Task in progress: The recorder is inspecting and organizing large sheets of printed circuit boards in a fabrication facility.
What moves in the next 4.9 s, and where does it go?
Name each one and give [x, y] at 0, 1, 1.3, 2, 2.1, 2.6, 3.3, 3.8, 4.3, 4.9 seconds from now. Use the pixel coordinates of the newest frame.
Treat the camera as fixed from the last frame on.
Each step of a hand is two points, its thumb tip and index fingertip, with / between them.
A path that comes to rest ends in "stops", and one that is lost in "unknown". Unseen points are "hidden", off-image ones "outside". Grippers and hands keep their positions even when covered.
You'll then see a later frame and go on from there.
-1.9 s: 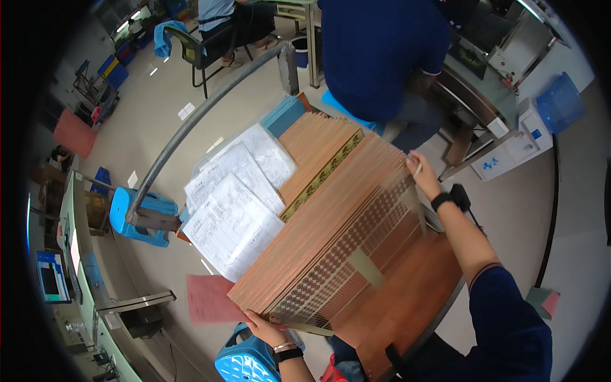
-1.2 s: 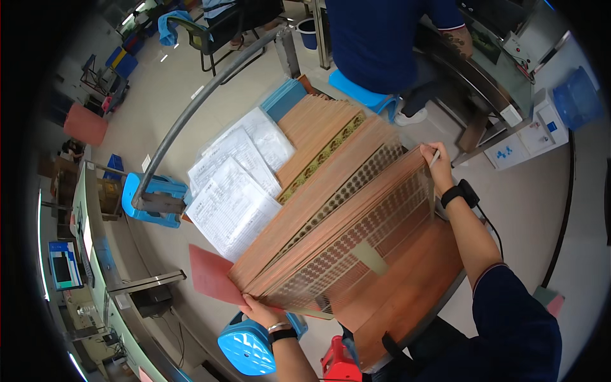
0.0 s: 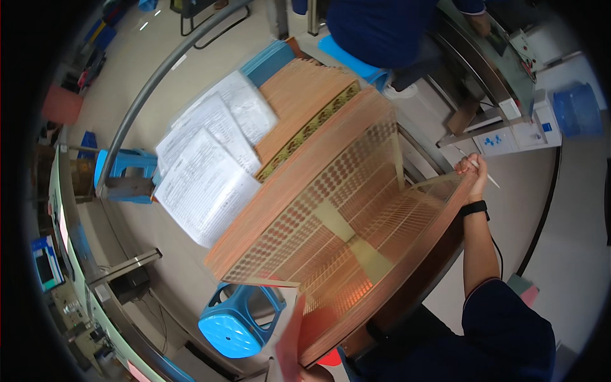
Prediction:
pink paper sheet in plastic sleeve: [287, 339] [270, 258] [230, 183] outside stops
batch of large copper circuit boards: [387, 272] [345, 228] [342, 217] stops
left hand: [296, 361]/[294, 353] [219, 269]/[219, 264] [205, 230]/[203, 222] [327, 317]/[334, 304] [347, 321]/[352, 312] [407, 298]/[406, 292] [505, 261]/[500, 260] [535, 286]/[532, 285] [538, 276]/[539, 272] [537, 292]/[534, 285]
right hand: [481, 156]/[470, 162] [449, 130]/[437, 130] [447, 174]/[439, 170] [425, 316]/[422, 315] [409, 334]/[406, 331] [431, 355]/[430, 349] [458, 346]/[457, 344] [499, 336]/[497, 333] [510, 338]/[508, 336] [528, 313]/[525, 312]

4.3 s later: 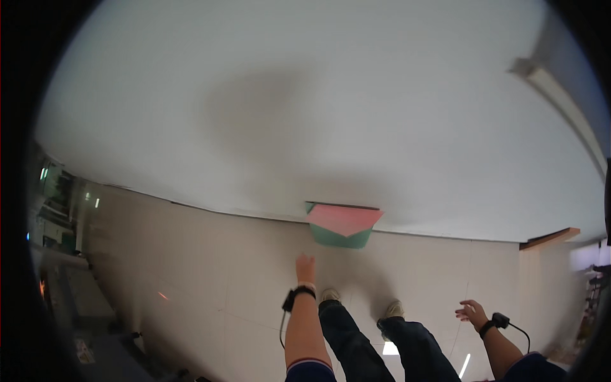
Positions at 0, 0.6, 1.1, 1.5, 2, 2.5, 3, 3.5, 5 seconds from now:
pink printed form in plastic sleeve: [344, 219] [370, 222] [367, 241] [376, 286] [382, 307] outside outside hidden hidden
small stack of copper circuit panels: [340, 234] [353, 222] [349, 240] [340, 265] [346, 266] [451, 322] outside hidden hidden
left hand: [311, 261]/[301, 255] [330, 206]/[319, 205] [317, 234]/[313, 233] [324, 267]/[325, 265] [340, 278]/[337, 276] [437, 360]/[434, 348] outside/[530, 375] unknown
right hand: [464, 304]/[459, 302] [417, 352]/[415, 350] [422, 372]/[419, 370] [423, 374]/[419, 372] outside outside unknown

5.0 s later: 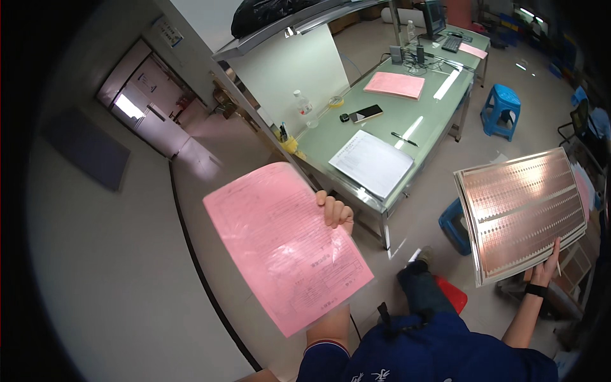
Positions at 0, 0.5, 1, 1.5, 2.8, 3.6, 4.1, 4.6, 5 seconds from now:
pink printed form in plastic sleeve: [286, 246] [389, 155] [382, 166] [383, 173] [366, 173] stops
small stack of copper circuit panels: [521, 214] [514, 178] [512, 182] [501, 172] [484, 156] [415, 136] [430, 138] [478, 180] [485, 212]
thin white pen: [558, 265] [552, 180] [542, 161] [524, 139] [507, 118] hidden hidden [400, 117] [400, 117]
left hand: [312, 202]/[324, 202] [372, 197]/[376, 189] [357, 190]/[359, 189] [360, 191]/[365, 191] [440, 126]/[443, 128] [395, 119]/[395, 118] [399, 121]/[401, 121] [449, 146]/[450, 148] [464, 190]/[460, 193]
right hand: [556, 239]/[550, 231] [547, 170]/[542, 169] [538, 158]/[534, 160] [520, 139]/[517, 141] [503, 120]/[499, 123] [449, 134]/[442, 139] [447, 128]/[438, 133] [534, 162]/[525, 161] [525, 216]/[523, 217]

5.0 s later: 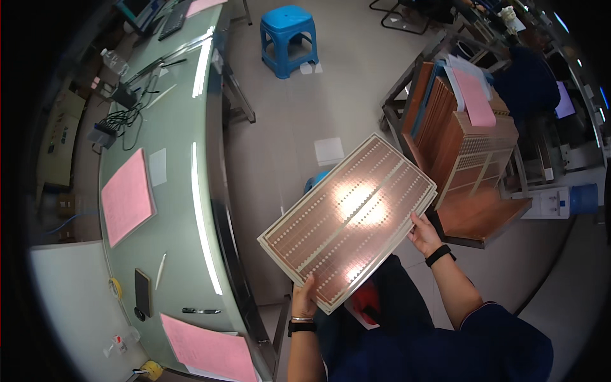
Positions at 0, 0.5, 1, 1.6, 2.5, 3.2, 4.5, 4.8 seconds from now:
small stack of copper circuit panels: [349, 220] [341, 207] [343, 201] [343, 206] [375, 167] stops
copper circuit panel with green back: hidden hidden hidden hidden [375, 233] [375, 214] [382, 195] [375, 196]
red plastic stool: [365, 303] [365, 303] [373, 298] [356, 272] [379, 276] hidden hidden hidden
left hand: [311, 276]/[308, 264] [303, 254]/[300, 248] [301, 258]/[297, 252] [289, 256]/[293, 257] [306, 284]/[297, 274] [288, 259]/[284, 250] [318, 259]/[323, 242] [328, 260]/[320, 246]
right hand: [413, 209]/[409, 205] [386, 240]/[381, 240] [367, 291]/[366, 290] [346, 261]/[343, 258] [431, 218]/[423, 208] [426, 209]/[419, 200] [408, 211]/[401, 202] [414, 207]/[409, 197]

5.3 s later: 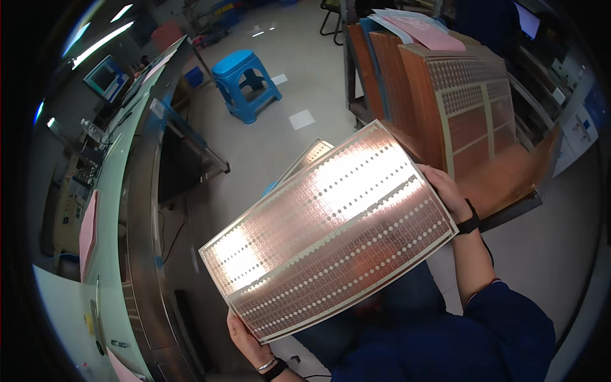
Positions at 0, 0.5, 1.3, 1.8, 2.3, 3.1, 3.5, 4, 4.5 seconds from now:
copper circuit panel with green back: [327, 232] [329, 230] [314, 221] [311, 221] [309, 227] [309, 221] [309, 224] [301, 224] [360, 113]
left hand: [231, 318]/[235, 303] [227, 324]/[228, 308] [263, 316]/[252, 298] [264, 317]/[250, 299] [280, 310]/[270, 291] [295, 306]/[291, 289] [293, 310]/[291, 295] [280, 312]/[270, 294] [250, 296]/[248, 276]
right hand: [425, 167]/[406, 165] [408, 172]/[392, 178] [408, 183]/[396, 187] [412, 176]/[396, 177] [425, 167]/[410, 164] [434, 164]/[418, 158] [437, 165]/[422, 156] [437, 165]/[418, 156] [467, 164]/[452, 156]

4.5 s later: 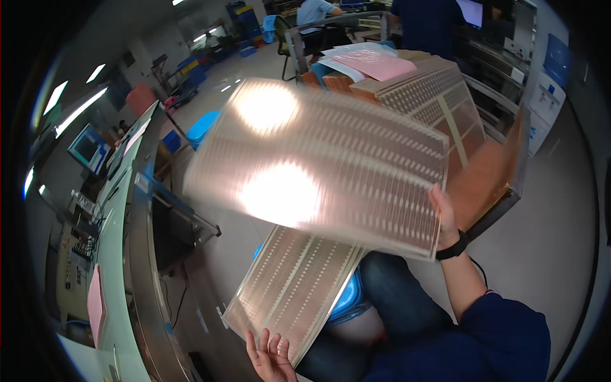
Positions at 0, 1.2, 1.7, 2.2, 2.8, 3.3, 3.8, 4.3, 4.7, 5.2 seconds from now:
copper circuit panel with green back: [323, 167] [442, 156] stops
copper circuit panel with dotted rows: [294, 282] [287, 290] [264, 303] [283, 301] [258, 296] [274, 263] [290, 289] [301, 281] [299, 276] [276, 295]
left hand: [257, 351]/[252, 333] [270, 357]/[262, 353] [255, 372]/[244, 363] [238, 376]/[232, 357] [274, 353]/[271, 340] [284, 352]/[273, 335] [258, 362]/[258, 350] [254, 367]/[256, 360] stops
right hand: [433, 188]/[417, 185] [353, 229]/[348, 214] [357, 227]/[352, 215] [381, 215]/[370, 218] [366, 241]/[338, 244] [349, 257]/[335, 242] [409, 199]/[396, 180] [405, 208]/[389, 187] [405, 214]/[391, 190] [402, 208]/[392, 190]

